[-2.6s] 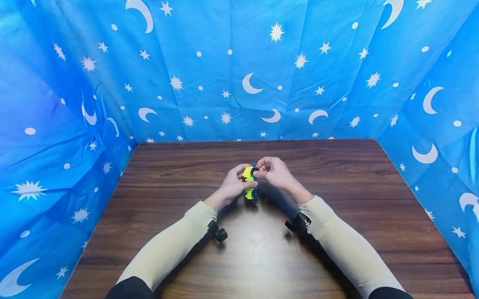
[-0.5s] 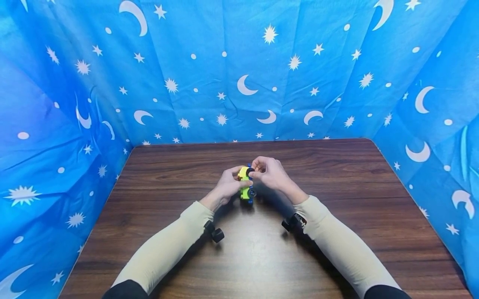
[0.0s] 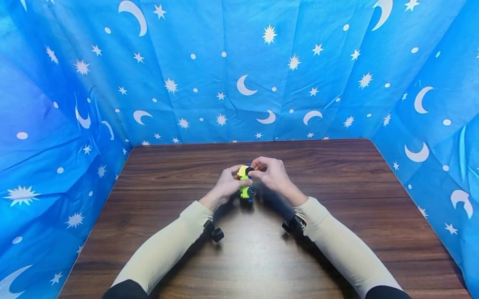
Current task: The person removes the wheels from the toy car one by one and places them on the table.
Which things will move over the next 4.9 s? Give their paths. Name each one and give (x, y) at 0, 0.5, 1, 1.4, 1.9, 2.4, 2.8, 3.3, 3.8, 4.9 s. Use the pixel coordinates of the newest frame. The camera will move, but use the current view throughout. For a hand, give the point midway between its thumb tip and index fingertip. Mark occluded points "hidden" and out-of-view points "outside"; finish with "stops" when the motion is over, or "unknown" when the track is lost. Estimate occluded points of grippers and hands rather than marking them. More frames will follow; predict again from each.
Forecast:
black toy wheel: (249, 170) (253, 168) (258, 166) (264, 161) (271, 156) (279, 154) (285, 154) (290, 157) (293, 161) (295, 170)
right hand: (254, 171) (258, 169) (263, 165) (270, 160) (277, 156) (285, 153) (292, 153) (297, 156) (298, 160) (301, 169)

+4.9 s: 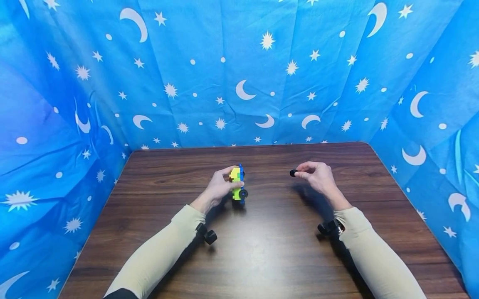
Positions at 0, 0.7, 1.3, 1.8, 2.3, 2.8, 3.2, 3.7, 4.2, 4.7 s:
black toy wheel: (293, 173) (294, 178) (295, 182) (296, 184) stops
right hand: (299, 172) (300, 177) (301, 182) stops

